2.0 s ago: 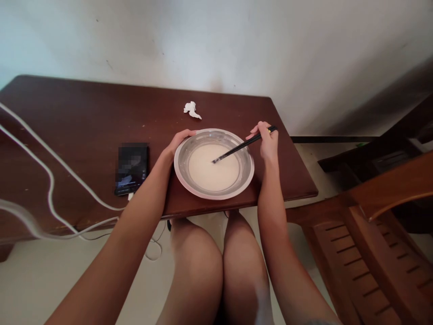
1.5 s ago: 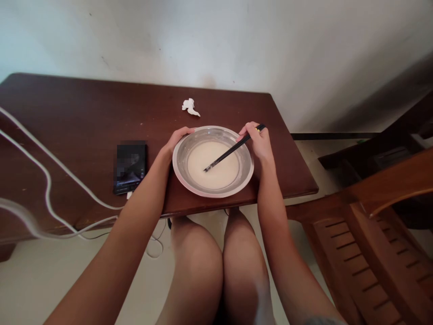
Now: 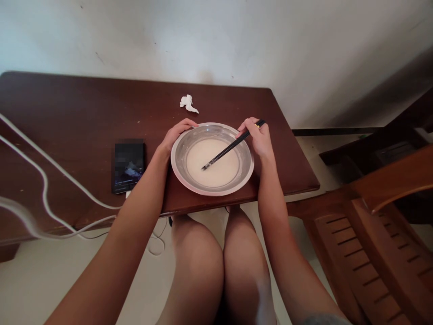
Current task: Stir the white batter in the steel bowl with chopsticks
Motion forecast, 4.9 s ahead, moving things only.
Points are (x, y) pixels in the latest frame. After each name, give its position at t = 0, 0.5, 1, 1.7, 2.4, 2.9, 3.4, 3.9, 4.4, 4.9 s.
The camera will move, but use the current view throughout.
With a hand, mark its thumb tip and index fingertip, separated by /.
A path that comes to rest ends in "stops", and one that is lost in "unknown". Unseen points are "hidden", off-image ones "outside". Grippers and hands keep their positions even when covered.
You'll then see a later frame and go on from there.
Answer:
pair of black chopsticks: (233, 144) (236, 137) (241, 139) (242, 138) (240, 137) (241, 141) (234, 143) (240, 137) (243, 141) (233, 143)
right hand: (249, 117)/(242, 130) (253, 115)/(244, 126) (255, 114)/(246, 127) (255, 115)/(247, 127) (255, 115)/(246, 124) (254, 116)/(246, 126) (252, 116)/(242, 124) (257, 114)/(246, 122) (260, 113)/(248, 126) (253, 115)/(244, 128)

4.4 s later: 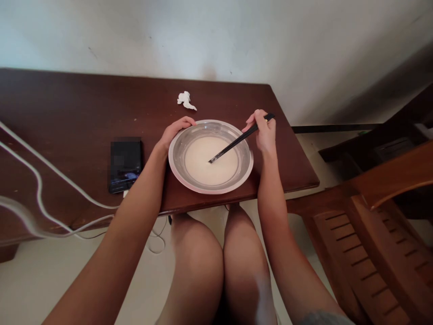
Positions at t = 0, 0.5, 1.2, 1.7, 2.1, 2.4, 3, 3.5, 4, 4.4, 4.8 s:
pair of black chopsticks: (242, 138) (232, 140) (232, 142) (236, 135) (239, 134) (232, 138) (238, 141) (231, 141) (240, 134) stops
right hand: (259, 109)/(247, 123) (252, 112)/(243, 125) (250, 113)/(241, 126) (254, 111)/(244, 122) (254, 110)/(244, 121) (251, 112)/(241, 123) (254, 111)/(244, 125) (250, 113)/(241, 126) (256, 109)/(245, 123) stops

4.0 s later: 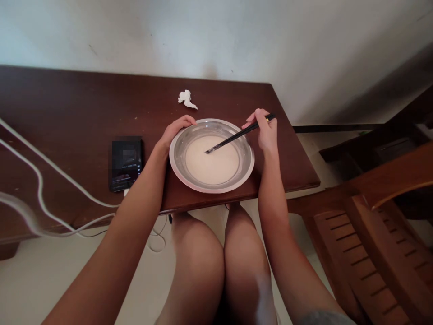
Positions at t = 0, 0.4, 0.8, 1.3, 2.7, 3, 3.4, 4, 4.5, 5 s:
pair of black chopsticks: (241, 134) (242, 134) (239, 136) (233, 141) (236, 141) (242, 138) (240, 139) (238, 134) (243, 136) (235, 141)

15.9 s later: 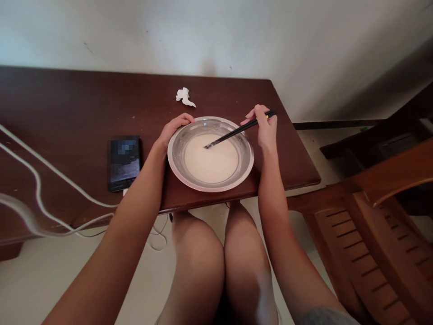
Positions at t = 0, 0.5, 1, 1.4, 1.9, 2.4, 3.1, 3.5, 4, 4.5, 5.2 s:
pair of black chopsticks: (239, 130) (236, 137) (230, 135) (233, 133) (240, 133) (232, 139) (234, 137) (232, 137) (241, 131) (236, 139) (238, 137)
right hand: (258, 104)/(245, 119) (253, 107)/(242, 122) (250, 108)/(239, 121) (253, 107)/(241, 120) (257, 105)/(244, 121) (250, 108)/(241, 123) (256, 106)/(243, 122) (253, 107)/(241, 122) (259, 104)/(245, 120) (254, 106)/(242, 122) (256, 107)/(243, 121)

